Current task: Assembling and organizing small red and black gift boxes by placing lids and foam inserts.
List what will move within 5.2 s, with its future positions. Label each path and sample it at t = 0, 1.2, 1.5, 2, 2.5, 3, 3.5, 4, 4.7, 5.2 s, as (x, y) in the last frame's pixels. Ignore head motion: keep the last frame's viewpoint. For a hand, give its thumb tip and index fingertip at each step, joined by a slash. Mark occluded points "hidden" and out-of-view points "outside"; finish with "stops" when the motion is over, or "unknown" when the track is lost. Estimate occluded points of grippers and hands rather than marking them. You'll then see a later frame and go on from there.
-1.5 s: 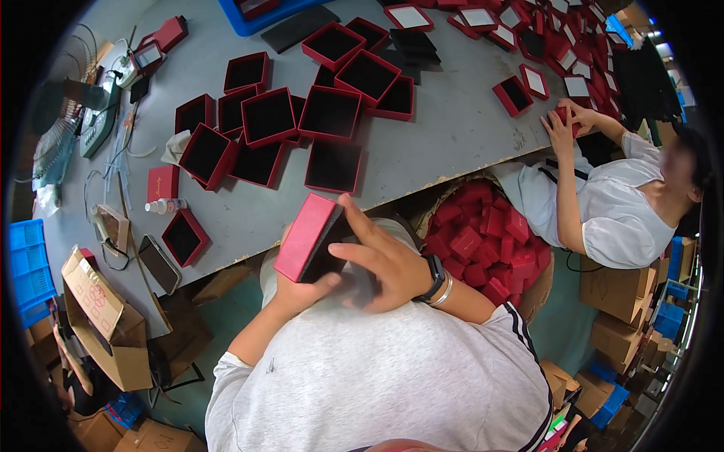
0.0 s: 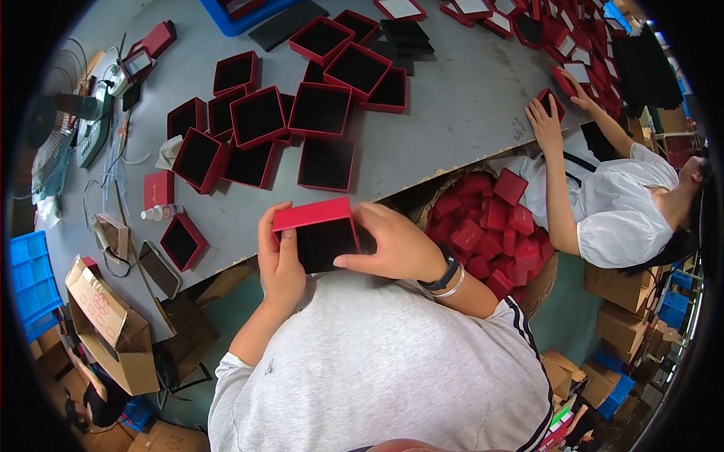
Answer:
red box with black lining: (318, 234) (337, 206) (332, 209) (327, 228) (447, 131) (521, 77) stops
black foam insert: (365, 240) hidden hidden hidden (437, 205) (407, 199) (398, 198) (385, 170) (322, 214) (314, 213)
open red box: hidden hidden hidden hidden hidden hidden hidden outside (279, 204) (306, 201)
open red box: hidden hidden hidden hidden hidden hidden hidden outside (253, 217) (258, 214)
left hand: (290, 227)/(290, 202) (313, 220)/(312, 204) (312, 213)/(307, 201) (311, 209)/(302, 201) (312, 251)/(304, 195) outside outside (254, 6)/outside (270, 243)/(271, 237) (298, 244)/(296, 241)
right hand: (343, 254)/(345, 220) (347, 228)/(349, 204) (344, 222)/(345, 208) (344, 217)/(351, 214) (439, 153)/(430, 159) (423, 132)/(411, 131) (415, 145)/(411, 140) (414, 128)/(412, 122) (341, 201)/(347, 162) (314, 194)/(324, 165)

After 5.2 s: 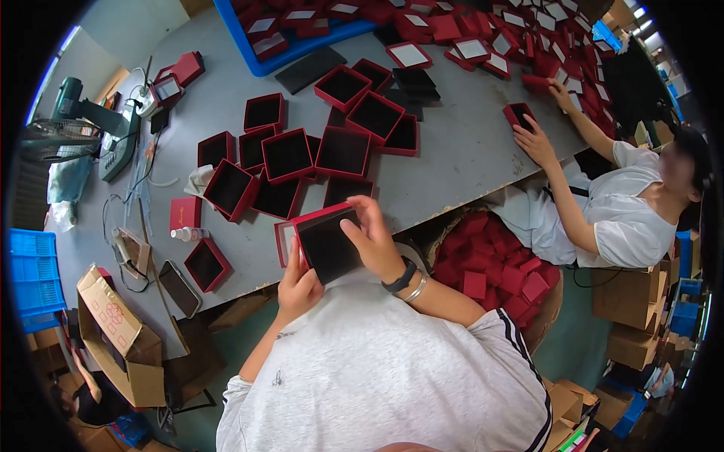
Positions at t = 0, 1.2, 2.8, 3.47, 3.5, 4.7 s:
black foam insert: (333, 246) (329, 232) (501, 108) stops
open red box: (326, 235) (328, 232) (500, 109) stops
open red box: (284, 243) (286, 238) (310, 252) (309, 249) (308, 250) (301, 246)
black foam insert: hidden hidden (424, 90) (424, 90) (424, 90) (417, 72)
red box with black lining: (343, 151) (343, 151) (343, 164) (447, 183) stops
red box with black lining: (402, 133) (402, 133) (393, 123) (477, 123) (475, 119) (476, 112)
red box with black lining: (374, 118) (374, 118) hidden (516, 160) (514, 160) hidden
red box with black lining: (337, 118) (337, 118) (341, 97) (470, 150) stops
left hand: (319, 273)/(318, 269) (320, 239)/(317, 222) (304, 268)/(283, 235) (311, 272)/(286, 232) (310, 273)/(283, 232) (309, 279)/(266, 227)
right hand: (338, 226)/(346, 201) (349, 247)/(360, 196) (348, 166)/(351, 134) (485, 142)/(489, 132) (484, 140)/(490, 131) (403, 88)/(410, 66)

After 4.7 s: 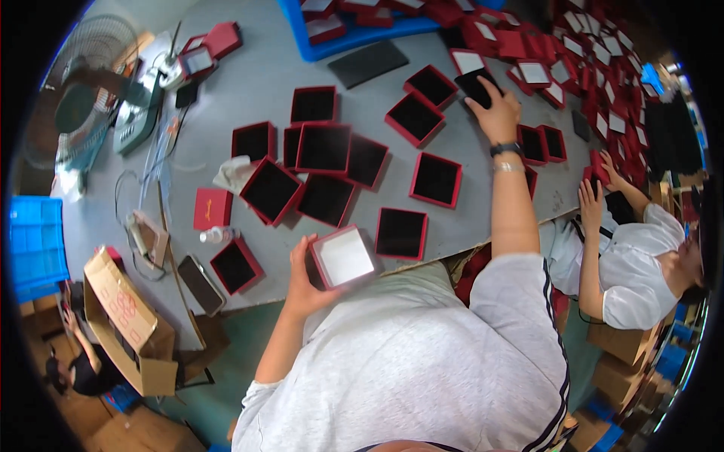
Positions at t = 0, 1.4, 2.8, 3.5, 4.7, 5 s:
open red box: (342, 258) (345, 284) (374, 305) (381, 289) (497, 275) (508, 302)
black foam insert: (477, 87) (349, 284) (374, 307) (381, 290) (498, 275) (508, 302)
red box with black lining: (436, 180) (491, 158) (510, 159) stops
red box with black lining: (400, 234) (454, 186) (488, 184) stops
left hand: (345, 290)/(306, 235) (356, 329)/(337, 308) (389, 357)/(344, 329) (394, 340)/(360, 304) (413, 276)/(413, 228) (378, 249)/(378, 230)
right hand: (464, 104)/(474, 81) (441, 184)/(452, 156) (397, 340)/(388, 308) (413, 336)/(408, 318) (484, 297)/(492, 285) (486, 245)/(507, 224)

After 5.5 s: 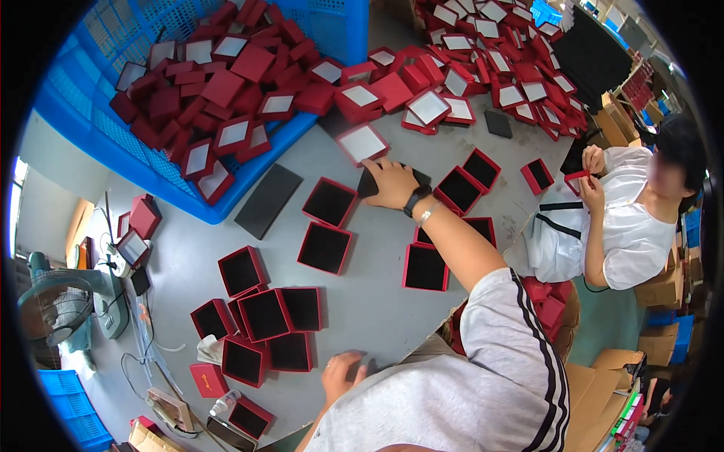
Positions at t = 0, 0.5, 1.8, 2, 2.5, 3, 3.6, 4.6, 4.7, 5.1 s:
black foam insert: (371, 183) (402, 184) (385, 319) (390, 314) (404, 302) (363, 390) (344, 405) (354, 387) (354, 387) hidden
black foam insert: (416, 180) (411, 200) (363, 305) (369, 293) (372, 278) stops
open red box: hidden hidden (373, 380) (372, 400) (343, 440) (337, 426) (340, 434) (393, 411) stops
open red box: hidden hidden (366, 346) (353, 335) stops
red lid with gold lettering: (209, 380) (209, 380) (209, 380) (209, 380) (209, 380) (209, 380) (209, 380) (168, 357) (118, 356) (413, 414)
left hand: (365, 366)/(357, 358) (278, 261)/(275, 238) (351, 372)/(355, 363) (343, 378)/(349, 369) (335, 417)/(326, 414) (345, 410)/(345, 399) (346, 402)/(317, 383) (161, 357)/(142, 348) (134, 361)/(119, 356) (377, 418)/(362, 400)
right hand: (370, 203)/(368, 161) (396, 195)/(403, 154) (382, 322)/(383, 299) (388, 312)/(392, 290) (410, 300)/(415, 281) (371, 373)/(368, 342) (349, 389)/(336, 381) (364, 354)/(368, 336) (367, 364)/(372, 343) (381, 385)/(376, 358)

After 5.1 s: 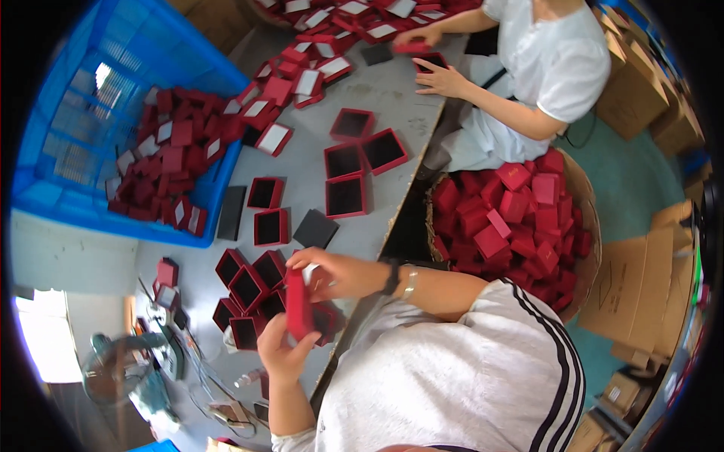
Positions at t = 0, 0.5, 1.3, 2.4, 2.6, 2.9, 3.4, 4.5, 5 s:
red lid with gold lettering: (297, 303) (332, 194) (384, 56) (384, 56) (384, 56) (384, 56) (384, 56) (384, 56) hidden
left hand: (319, 334)/(299, 317) (310, 298)/(282, 270) (347, 327)/(297, 313) (346, 329)/(299, 318) (347, 324)/(299, 315) (349, 323)/(297, 319) (347, 323)/(298, 318) stops
right hand: (314, 301)/(293, 274) (375, 199)/(367, 192) (342, 282)/(331, 271) (334, 318)/(314, 320) (339, 310)/(316, 314) (339, 314)/(313, 314) (343, 322)/(324, 316) (348, 329)/(316, 304) (342, 322)/(323, 321)

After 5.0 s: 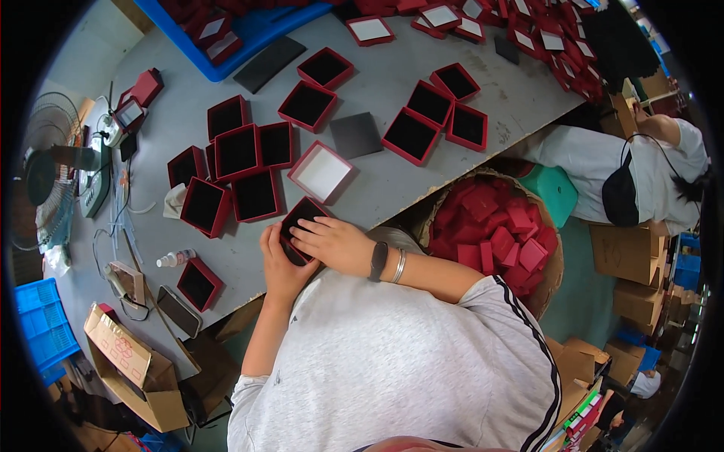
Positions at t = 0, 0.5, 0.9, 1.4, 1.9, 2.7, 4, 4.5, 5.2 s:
black foam insert: (303, 229) (305, 228) (308, 229) (517, 107) (502, 116) stops
black foam insert: (355, 134) (355, 134) (355, 134) (355, 134) (358, 131) (333, 185) (325, 191) (324, 186) (324, 183)
open red box: (304, 229) (306, 228) (308, 229) (516, 109) (500, 117) stops
open red box: (320, 172) (320, 172) (320, 172) (320, 172) (320, 172) (317, 206) (325, 193) (324, 189) (325, 186)
left hand: (317, 255)/(280, 223) (319, 255)/(279, 222) (322, 256)/(278, 221) (320, 255)/(292, 225) (340, 224)/(314, 191) (327, 214)/(294, 190) (328, 215)/(306, 185) (332, 211)/(299, 183) (330, 210)/(299, 182)
right hand: (316, 252)/(297, 240) (315, 254)/(300, 239) (338, 246)/(332, 243) (504, 131)/(505, 123) (362, 136)/(358, 104) (319, 216)/(310, 189) (328, 227)/(326, 205) (317, 225)/(312, 201) (316, 218)/(306, 201)

